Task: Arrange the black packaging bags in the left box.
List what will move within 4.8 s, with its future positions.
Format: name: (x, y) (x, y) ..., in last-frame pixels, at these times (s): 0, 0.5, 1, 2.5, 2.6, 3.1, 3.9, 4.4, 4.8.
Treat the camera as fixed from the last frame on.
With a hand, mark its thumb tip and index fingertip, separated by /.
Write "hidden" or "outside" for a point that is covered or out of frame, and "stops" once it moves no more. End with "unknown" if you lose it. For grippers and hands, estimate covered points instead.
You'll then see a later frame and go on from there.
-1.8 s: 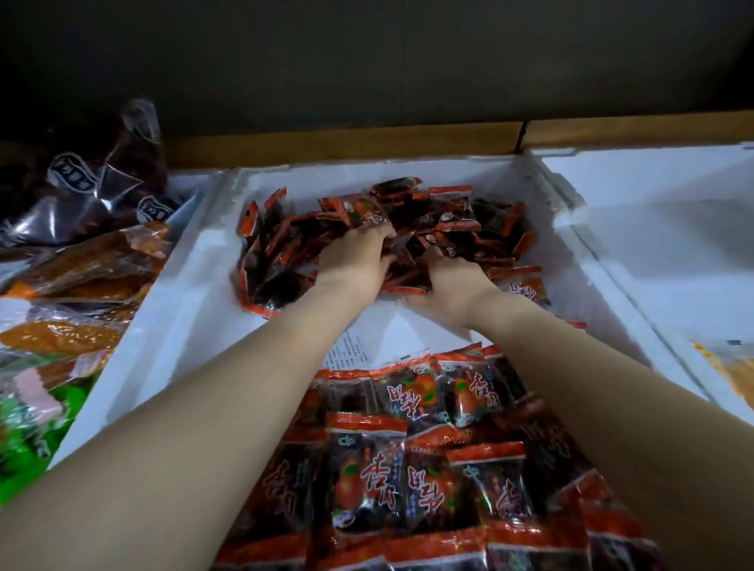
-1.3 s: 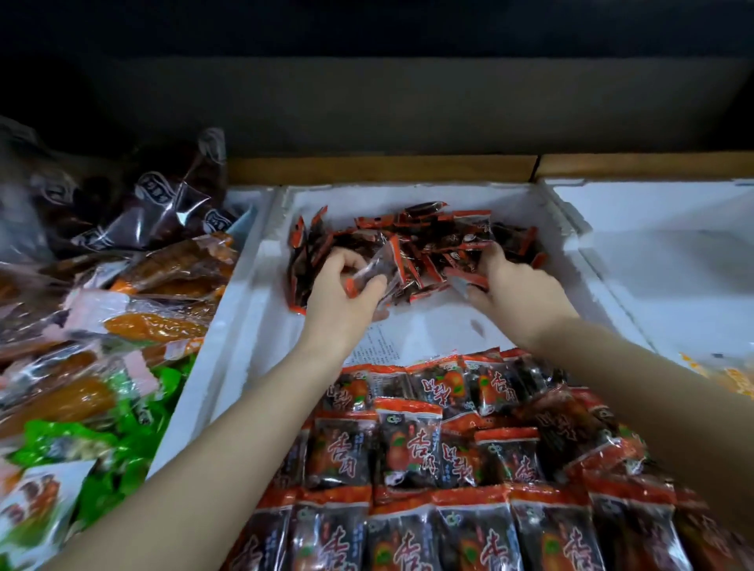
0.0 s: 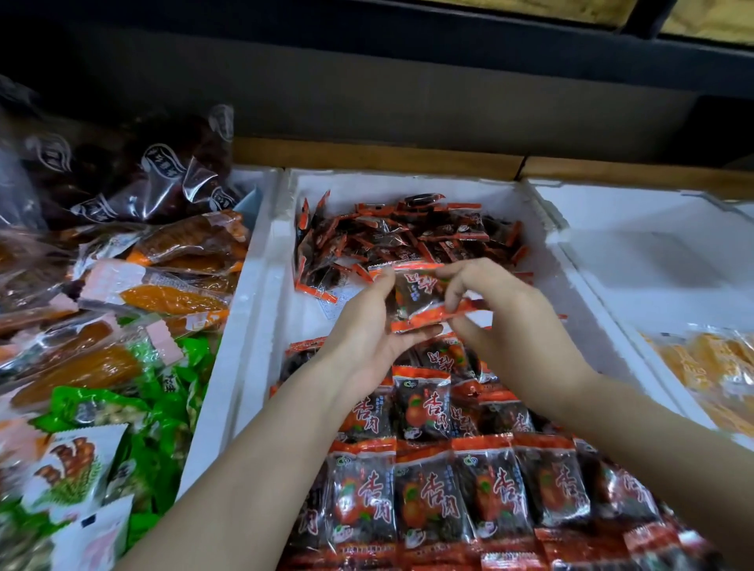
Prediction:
black snack packet with red ends: (412, 292) (426, 272) (429, 290) (472, 412) stops
black snack packet with red ends: (450, 306) (448, 314) (488, 312) (504, 345) (524, 340) (522, 397) stops
black snack packet with red ends: hidden hidden hidden (398, 306) (398, 306) (398, 306) (394, 299) (406, 282) (485, 278)
black snack packet with red ends: hidden hidden hidden hidden (439, 306) (439, 306) (429, 302) (453, 284) (613, 331)
left hand: (402, 270)/(429, 278) (454, 307)/(442, 276) (450, 307)/(448, 282) (486, 354)/(481, 318) (488, 387)/(482, 342) (481, 401)/(477, 378) (392, 301)/(373, 272) (409, 289)/(396, 279) (479, 285)/(480, 283)
right hand: (452, 315)/(449, 311) (447, 322)/(456, 273) (476, 329)/(489, 312) (507, 322)/(506, 314) (528, 316)/(521, 315) (501, 358)/(490, 357) (425, 300)/(426, 267) (442, 285)/(454, 253) (606, 308)/(623, 322)

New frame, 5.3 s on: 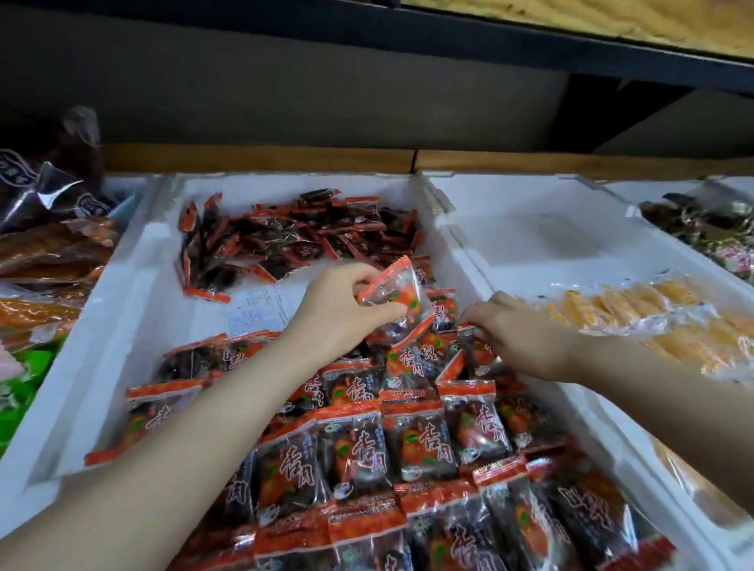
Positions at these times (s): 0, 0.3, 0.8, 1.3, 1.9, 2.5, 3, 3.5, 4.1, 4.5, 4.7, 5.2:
black snack packet with red ends: (409, 361) (409, 361) (409, 361) (409, 361) (409, 361) (392, 362) (394, 375) stops
black snack packet with red ends: (395, 300) (415, 329) (459, 302) (461, 333) (447, 318) (428, 346) (431, 307) (360, 305) (365, 323) (391, 323) (423, 311) (469, 257)
left hand: (405, 304)/(402, 296) (410, 305)/(419, 295) (418, 322)/(413, 302) (446, 315)/(439, 282) (422, 374)/(401, 324) (404, 378)/(379, 322) (414, 334)/(393, 308) (378, 302)/(372, 295) (384, 318)/(375, 320) (398, 321)/(403, 304) (426, 352)/(416, 302) (423, 367)/(402, 314)
right hand: (476, 326)/(457, 320) (444, 302)/(433, 256) (456, 294)/(461, 262) (450, 346)/(453, 293) (443, 295)/(444, 298) (410, 325)/(413, 326) (429, 282)/(423, 283) (434, 378)/(388, 325) (423, 336)/(416, 341) (401, 315)/(389, 292) (423, 308)/(424, 292) (471, 259)/(466, 246)

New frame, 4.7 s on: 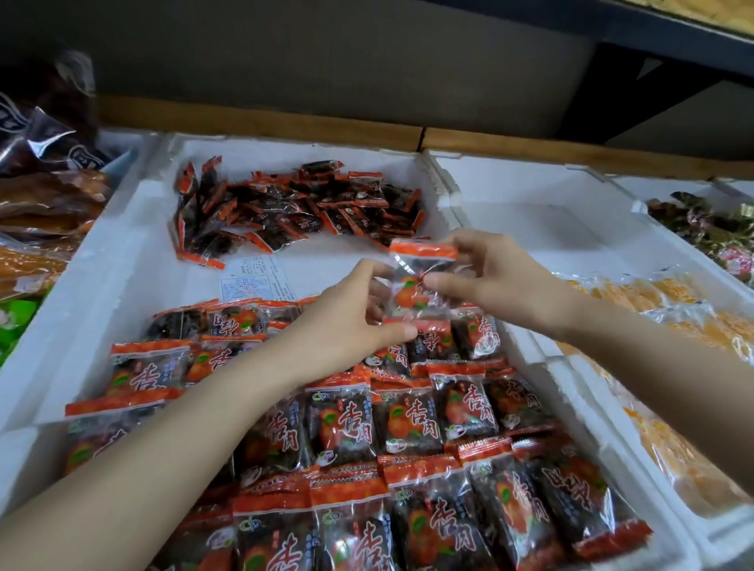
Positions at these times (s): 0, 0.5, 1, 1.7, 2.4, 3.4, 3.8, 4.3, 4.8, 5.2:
black snack packet with red ends: (421, 283) (470, 235) (434, 285) (441, 293) (436, 283) stops
black snack packet with red ends: (414, 254) (414, 254) (414, 254) (414, 254) (414, 252) (304, 277) (306, 286) (263, 300) (198, 302) (62, 308)
black snack packet with red ends: hidden hidden hidden hidden hidden (388, 241) (346, 245) (304, 300) (285, 324) (215, 278)
left hand: (420, 327)/(414, 276) (416, 343)/(399, 291) (448, 354)/(437, 296) (421, 315)/(409, 280) (421, 294)/(409, 277) (321, 268)/(299, 265) (316, 272)/(300, 267) (306, 275)/(294, 282) (231, 297)/(217, 270) (82, 291)/(65, 275)
right hand: (421, 283)/(422, 267) (473, 239)/(469, 225) (453, 277)/(419, 252) (440, 276)/(411, 269) (417, 263)/(412, 226) (378, 259)/(390, 235) (345, 231)/(349, 229) (319, 288)/(313, 264) (271, 307)/(273, 283) (193, 269)/(208, 240)

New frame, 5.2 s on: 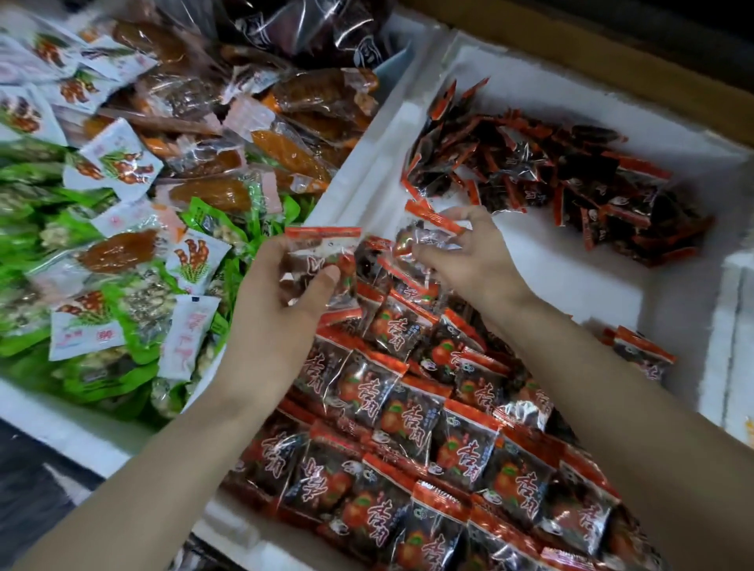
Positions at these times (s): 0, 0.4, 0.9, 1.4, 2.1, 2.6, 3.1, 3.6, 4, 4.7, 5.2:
black snack packet with red ends: (322, 273) (299, 268) (327, 256) (379, 255) (465, 249) (425, 276) stops
black snack packet with red ends: (422, 245) (378, 255) (378, 269) (377, 261) (376, 250) stops
black snack packet with red ends: hidden hidden hidden hidden hidden hidden hidden (444, 187) (419, 218) (425, 245) (465, 258)
black snack packet with red ends: hidden hidden hidden hidden hidden hidden hidden hidden (493, 187) (509, 231) (557, 282)
left hand: (336, 259)/(331, 243) (321, 264)/(317, 258) (344, 259)/(329, 258) (381, 289)/(378, 233) (421, 307)/(427, 274) (421, 328)/(413, 299) (409, 302)/(429, 260) (422, 273)/(432, 228) (451, 236)/(438, 214) (444, 259)/(434, 242) (468, 258)/(471, 246)
right hand: (411, 243)/(435, 215) (386, 249)/(388, 249) (390, 250)/(382, 235) (382, 254)/(376, 237) (465, 247)/(475, 235) (420, 265)/(423, 254) (455, 214)/(464, 188) (458, 176)/(453, 178) (444, 229)/(436, 223) (488, 226)/(519, 216) (553, 263)/(561, 274)

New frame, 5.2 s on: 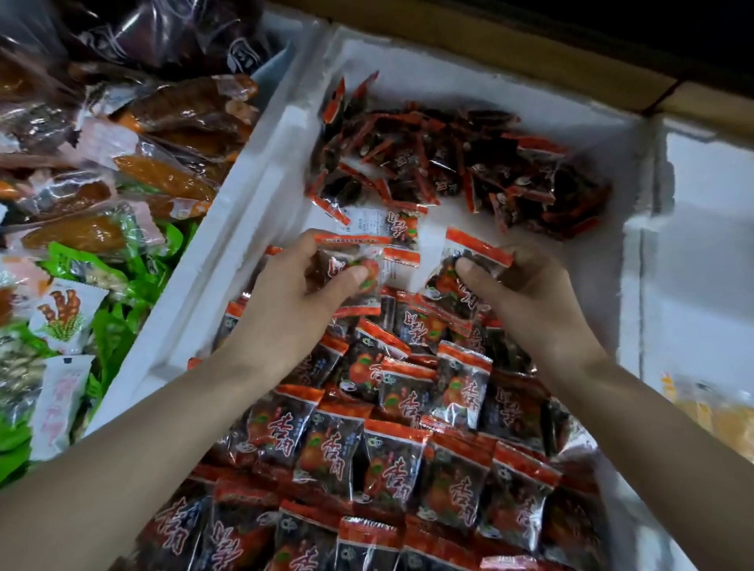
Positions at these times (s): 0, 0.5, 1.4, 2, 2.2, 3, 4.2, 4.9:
black snack packet with red ends: (350, 273) (367, 270) (435, 254) (386, 302) stops
black snack packet with red ends: (464, 278) (429, 307) (431, 320) stops
black snack packet with red ends: hidden hidden hidden hidden hidden (341, 197) (372, 183) (486, 325)
black snack packet with red ends: (401, 231) (401, 231) (401, 231) (401, 231) (401, 231) (401, 231) (438, 215) (540, 335)
left hand: (367, 268)/(366, 255) (374, 258)/(368, 245) (388, 329)/(390, 296) (371, 369)/(362, 333) (371, 370)/(362, 333) (379, 296)/(390, 264) (380, 193)/(368, 161) (493, 255)/(505, 298)
right hand: (458, 259)/(469, 268) (429, 284)/(421, 289) (438, 237)/(440, 238) (382, 289)/(376, 266) (404, 270)/(404, 239) (431, 255)/(433, 229) (420, 213)/(453, 192) (528, 335)/(511, 332)

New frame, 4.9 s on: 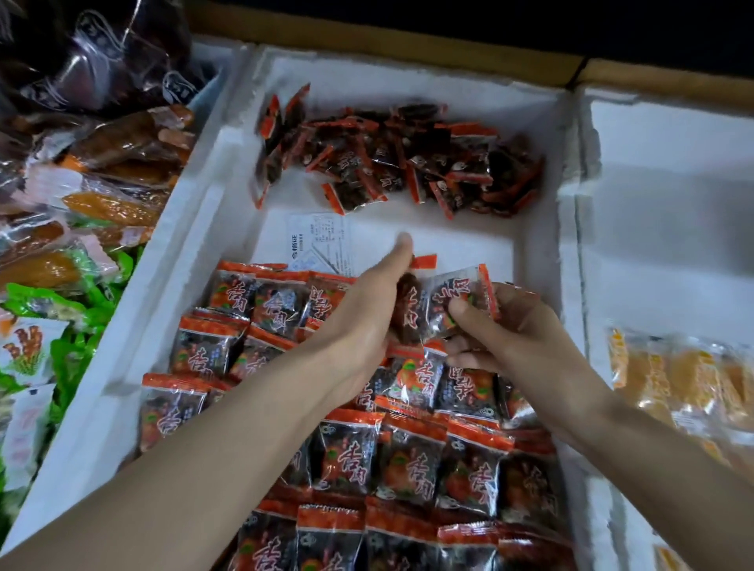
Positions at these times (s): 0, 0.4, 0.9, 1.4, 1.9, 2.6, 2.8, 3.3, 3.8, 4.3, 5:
black snack packet with red ends: (411, 301) (415, 317) (401, 309) (386, 304) (400, 300) (449, 258) (435, 282) (429, 312) (426, 310) (426, 310) hidden
black snack packet with red ends: (457, 303) (506, 294) (520, 298) (467, 305) (470, 310) (473, 327) (473, 327) (473, 327) (471, 321) (448, 314) (448, 314)
left hand: (411, 235)/(436, 275) (396, 274)/(397, 288) (417, 297)/(402, 271) (390, 302)/(397, 286) (413, 298)/(409, 278) (439, 350)/(430, 298) (440, 375)/(436, 312) (419, 390)/(421, 326) (413, 391)/(416, 326) (422, 368)/(412, 326) (386, 310)/(391, 280)
right hand: (449, 305)/(442, 306) (494, 303)/(506, 300) (490, 295)/(511, 270) (461, 303)/(458, 281) (467, 301)/(456, 247) (461, 238)/(460, 234) (440, 260)/(437, 254) (430, 285)/(410, 269) (457, 322)/(447, 272) (475, 362)/(477, 304) (441, 282)/(428, 251)

